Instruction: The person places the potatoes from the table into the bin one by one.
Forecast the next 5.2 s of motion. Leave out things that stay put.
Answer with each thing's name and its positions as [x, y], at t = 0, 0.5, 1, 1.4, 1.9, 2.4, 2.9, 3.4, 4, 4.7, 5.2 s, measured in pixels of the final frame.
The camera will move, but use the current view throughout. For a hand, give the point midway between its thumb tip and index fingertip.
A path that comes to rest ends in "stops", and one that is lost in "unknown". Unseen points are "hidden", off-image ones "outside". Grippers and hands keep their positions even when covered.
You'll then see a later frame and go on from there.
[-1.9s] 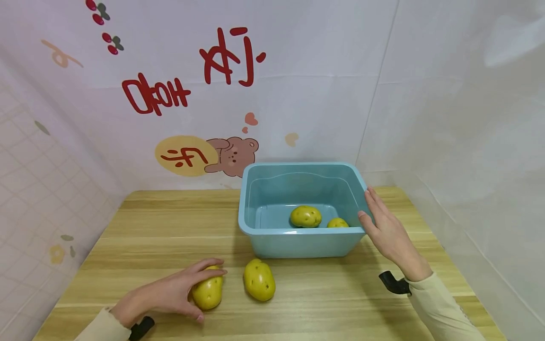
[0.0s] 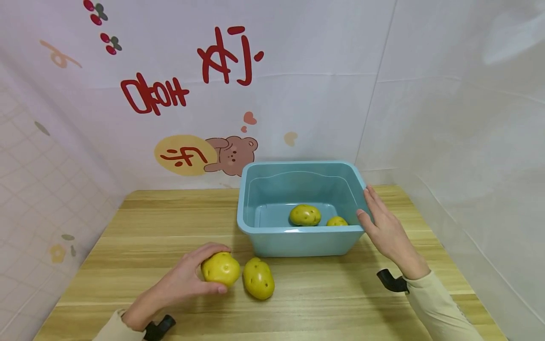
yellow potato: [221, 270] [239, 256] [257, 233] [274, 218] [290, 201] [303, 184] [310, 168] [319, 166] [316, 174] [313, 183] [309, 196]
left hand: [230, 271] [247, 256] [267, 234] [283, 218] [301, 200] [313, 184] [319, 167] [328, 166] [324, 175] [321, 184] [319, 190]

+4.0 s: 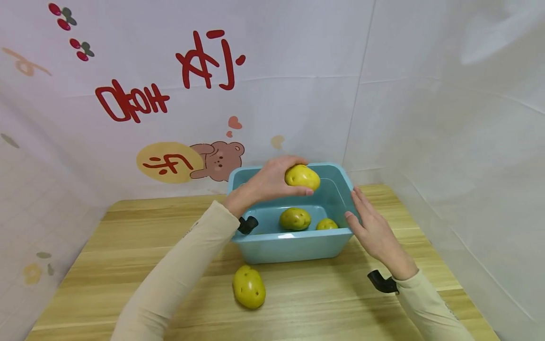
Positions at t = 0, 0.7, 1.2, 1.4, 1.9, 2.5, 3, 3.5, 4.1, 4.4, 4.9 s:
yellow potato: [302, 179] [299, 188] [296, 201] [250, 234] stops
left hand: [311, 179] [308, 188] [306, 194] [307, 194] [309, 176] [297, 181] [286, 220] [282, 259] [277, 287] [275, 301] [271, 317]

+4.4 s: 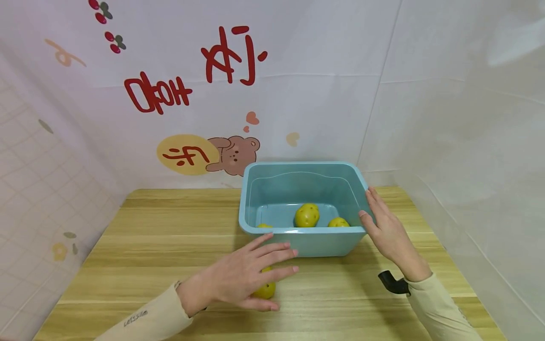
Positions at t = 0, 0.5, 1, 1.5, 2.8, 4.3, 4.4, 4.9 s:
yellow potato: [263, 283] [263, 283] [263, 283] [262, 283] [249, 286] [250, 285] [251, 285] [257, 286]
left hand: [290, 291] [284, 307] [277, 302] [272, 299] [257, 288] [256, 290] [256, 290] [263, 290]

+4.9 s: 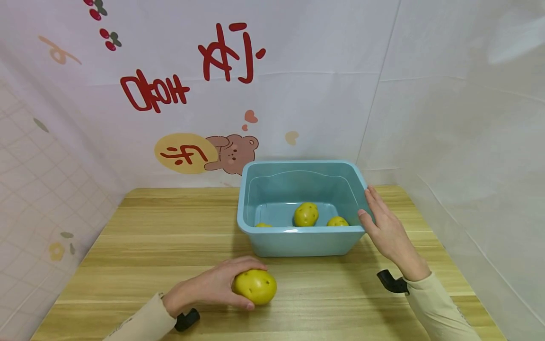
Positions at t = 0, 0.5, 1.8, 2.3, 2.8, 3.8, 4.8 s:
yellow potato: [255, 286] [266, 284] [296, 250] [301, 233] [308, 211] [308, 174] [308, 163]
left hand: [262, 290] [272, 288] [300, 256] [306, 238] [311, 219] [311, 176] [309, 164]

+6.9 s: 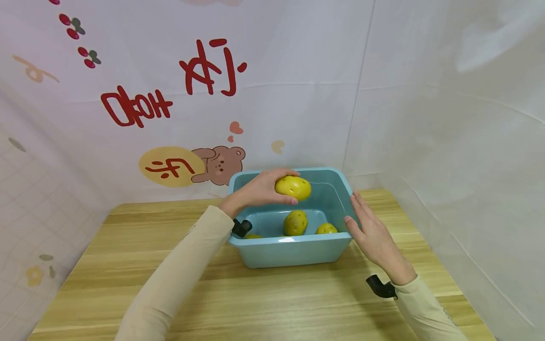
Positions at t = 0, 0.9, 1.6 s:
yellow potato: [293, 189] [263, 227] [263, 227]
left hand: [299, 190] [298, 181] [281, 177]

